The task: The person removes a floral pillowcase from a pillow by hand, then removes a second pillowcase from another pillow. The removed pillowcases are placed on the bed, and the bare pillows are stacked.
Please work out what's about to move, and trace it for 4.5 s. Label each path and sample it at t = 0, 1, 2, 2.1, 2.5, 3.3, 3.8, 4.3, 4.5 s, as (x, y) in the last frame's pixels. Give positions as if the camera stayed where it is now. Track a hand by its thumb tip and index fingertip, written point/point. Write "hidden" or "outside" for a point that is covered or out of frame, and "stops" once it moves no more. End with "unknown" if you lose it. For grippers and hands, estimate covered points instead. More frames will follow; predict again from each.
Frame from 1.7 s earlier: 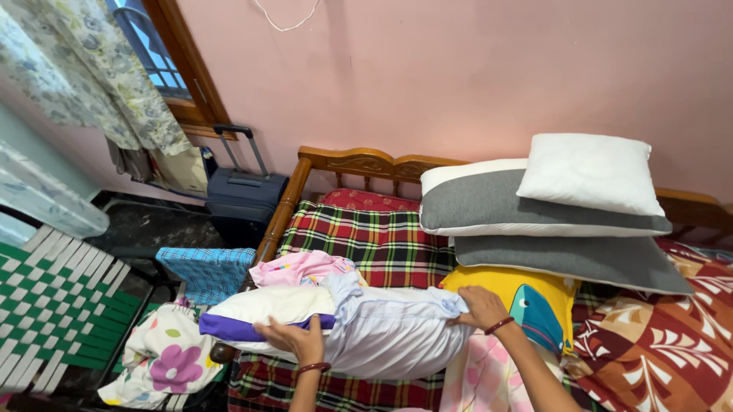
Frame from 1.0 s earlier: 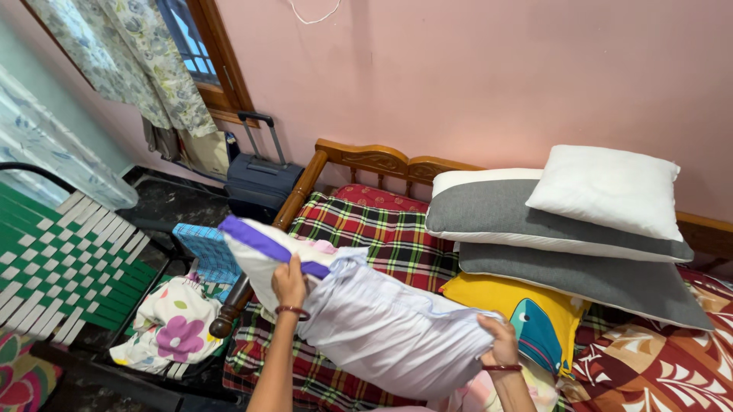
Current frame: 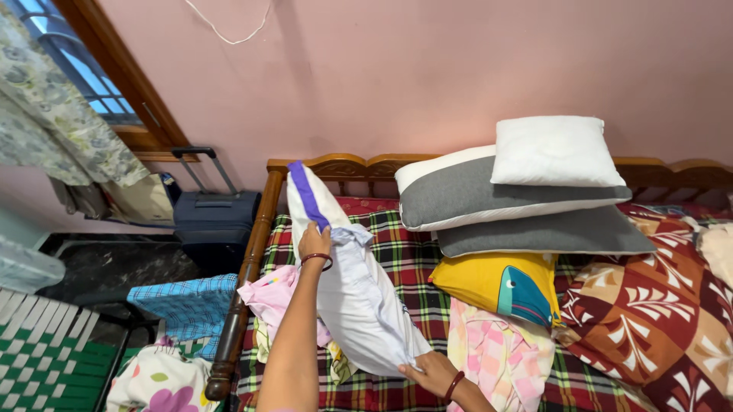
white pillow with purple stripe: (317, 214) (293, 211) (282, 228) (280, 226) (281, 233) (290, 236) (287, 241) (289, 237) (288, 243)
pale blue floral pillowcase: (366, 307) (342, 303) (340, 318) (342, 319) (349, 321) (353, 325) (352, 328) (356, 324) (361, 332)
left hand: (328, 225)/(316, 222) (306, 231)/(294, 239) (297, 265)/(296, 273) (295, 265)/(295, 275) (296, 267)/(294, 274) (320, 270)/(306, 283) (302, 272)/(297, 278) (311, 270)/(308, 283) (340, 280)/(294, 286)
right hand: (398, 366)/(425, 373) (320, 296)/(336, 307) (318, 297)/(344, 280) (309, 291)/(334, 281) (327, 329)/(339, 332) (309, 311)/(330, 299) (333, 336)/(344, 341) (340, 340)/(363, 304) (334, 359)/(355, 309)

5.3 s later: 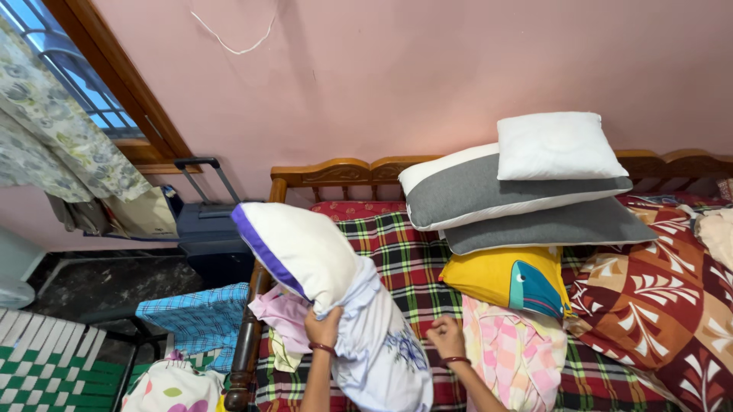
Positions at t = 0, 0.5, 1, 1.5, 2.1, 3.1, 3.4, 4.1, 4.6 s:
white pillow with purple stripe: (301, 256) (377, 236) (327, 240) (320, 282) (304, 288) (313, 287) (334, 291) (333, 280) (336, 281)
pale blue floral pillowcase: (381, 343) (405, 358) (402, 344) (408, 350) (397, 355) (405, 350) (420, 359) (425, 350) (426, 354)
left hand: (341, 305)/(333, 300) (349, 358)/(347, 336) (315, 325)/(305, 302) (343, 294)/(320, 274) (318, 314)/(327, 279) (351, 291)/(355, 271) (358, 281)/(360, 263) (388, 302)/(390, 287) (385, 302)/(389, 291)
right hand: (425, 324)/(430, 319) (476, 270)/(470, 264) (428, 273)/(430, 266) (372, 325)/(386, 315) (369, 342)/(384, 340) (385, 325)/(401, 329) (439, 353)/(453, 359) (413, 302)/(426, 292) (452, 345)/(462, 352)

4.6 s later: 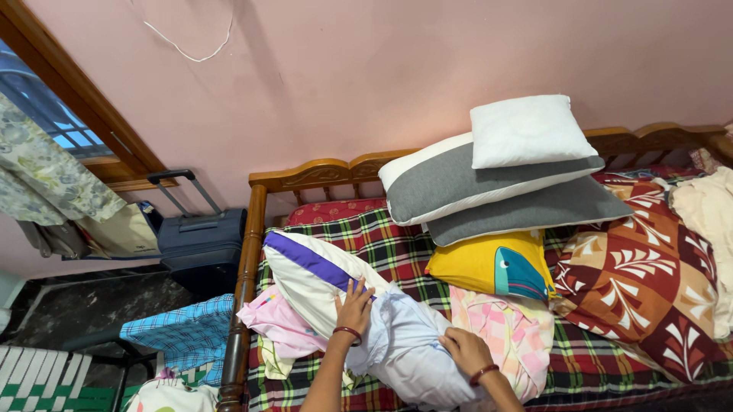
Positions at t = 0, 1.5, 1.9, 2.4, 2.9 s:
pale blue floral pillowcase: (415, 349) (423, 358) (424, 365) (424, 355) (426, 336)
left hand: (371, 300)/(375, 289) (378, 303)/(371, 287) (373, 301)/(372, 292) (388, 314)/(385, 311) (366, 281)/(363, 284)
right hand: (439, 338)/(450, 343) (384, 317)/(390, 306) (416, 329)/(418, 316) (449, 348)/(454, 338) (457, 311)/(456, 299)

